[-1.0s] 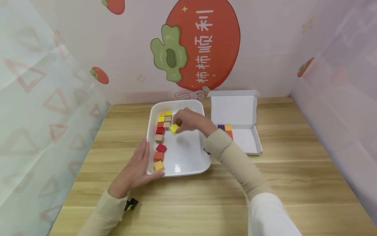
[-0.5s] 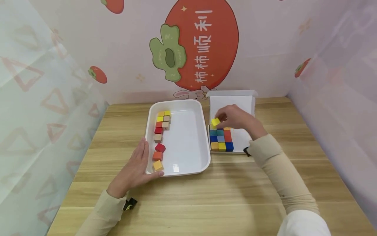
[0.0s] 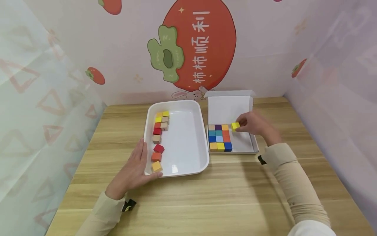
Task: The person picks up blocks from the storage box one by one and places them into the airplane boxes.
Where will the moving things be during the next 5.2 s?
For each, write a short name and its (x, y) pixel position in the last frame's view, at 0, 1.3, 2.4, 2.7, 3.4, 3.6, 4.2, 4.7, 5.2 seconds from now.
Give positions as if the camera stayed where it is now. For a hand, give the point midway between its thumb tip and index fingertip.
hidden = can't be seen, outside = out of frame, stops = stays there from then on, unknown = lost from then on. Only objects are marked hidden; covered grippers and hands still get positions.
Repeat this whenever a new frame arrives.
plain wooden block: (164, 126) (164, 126) (164, 125) (164, 125) (166, 121) (173, 120) (220, 118) (235, 131) (233, 134)
right hand: (237, 128) (200, 116) (164, 127) (164, 127) (167, 123) (174, 121) (221, 122) (237, 133) (235, 136)

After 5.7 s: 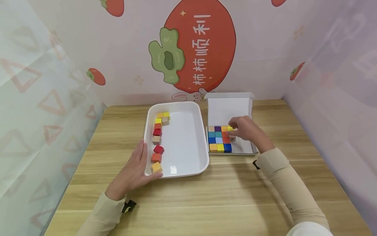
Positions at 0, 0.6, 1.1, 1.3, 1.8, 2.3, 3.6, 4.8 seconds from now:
red block: (158, 150) (158, 150) (158, 150) (158, 150) (158, 150) (167, 139) (235, 138) (233, 142)
right hand: (228, 131) (178, 128) (157, 145) (157, 149) (157, 151) (166, 141) (237, 140) (231, 135)

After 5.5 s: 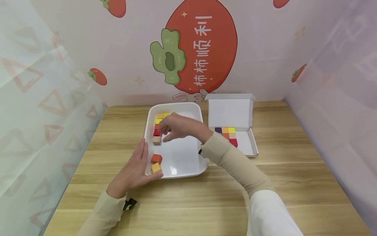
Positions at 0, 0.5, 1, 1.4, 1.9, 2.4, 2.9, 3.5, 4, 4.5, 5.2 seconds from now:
red-orange block: (157, 159) (157, 159) (156, 159) (162, 148) (197, 134) (234, 138) (236, 148) stops
right hand: (162, 140) (154, 156) (155, 160) (161, 150) (198, 137) (237, 141) (240, 150) (237, 147) (194, 151) (162, 164) (159, 169)

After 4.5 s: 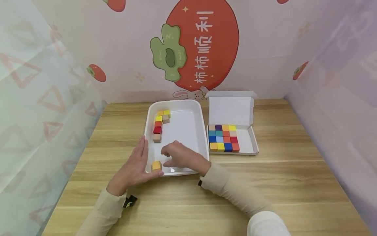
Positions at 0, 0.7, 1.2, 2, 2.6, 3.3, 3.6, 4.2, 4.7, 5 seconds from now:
yellow-orange block: (156, 166) (159, 164) (192, 146) (241, 130) stops
right hand: (162, 162) (159, 167) (192, 149) (243, 132) (241, 129) (231, 124) (203, 114) (163, 123) (157, 132) (157, 132)

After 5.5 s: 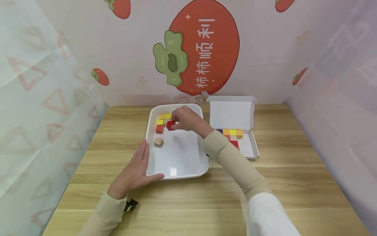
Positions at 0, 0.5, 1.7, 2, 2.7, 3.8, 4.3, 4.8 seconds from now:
red block: (171, 125) (210, 130) (240, 139) stops
plain wooden block: (158, 142) (158, 142) (158, 142) (158, 142) (158, 142) (160, 140) (173, 133) (207, 133)
right hand: (171, 126) (212, 131) (244, 141) (238, 135) (173, 126) (157, 142) (171, 136) (206, 136)

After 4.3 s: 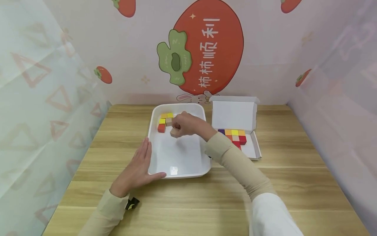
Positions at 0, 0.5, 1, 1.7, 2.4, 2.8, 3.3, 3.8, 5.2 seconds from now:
plain wooden block: (176, 132) (210, 133) (245, 137) (245, 144) stops
right hand: (173, 135) (208, 136) (243, 138) (246, 147) (246, 147) (246, 146) (226, 127) (187, 118) (162, 129)

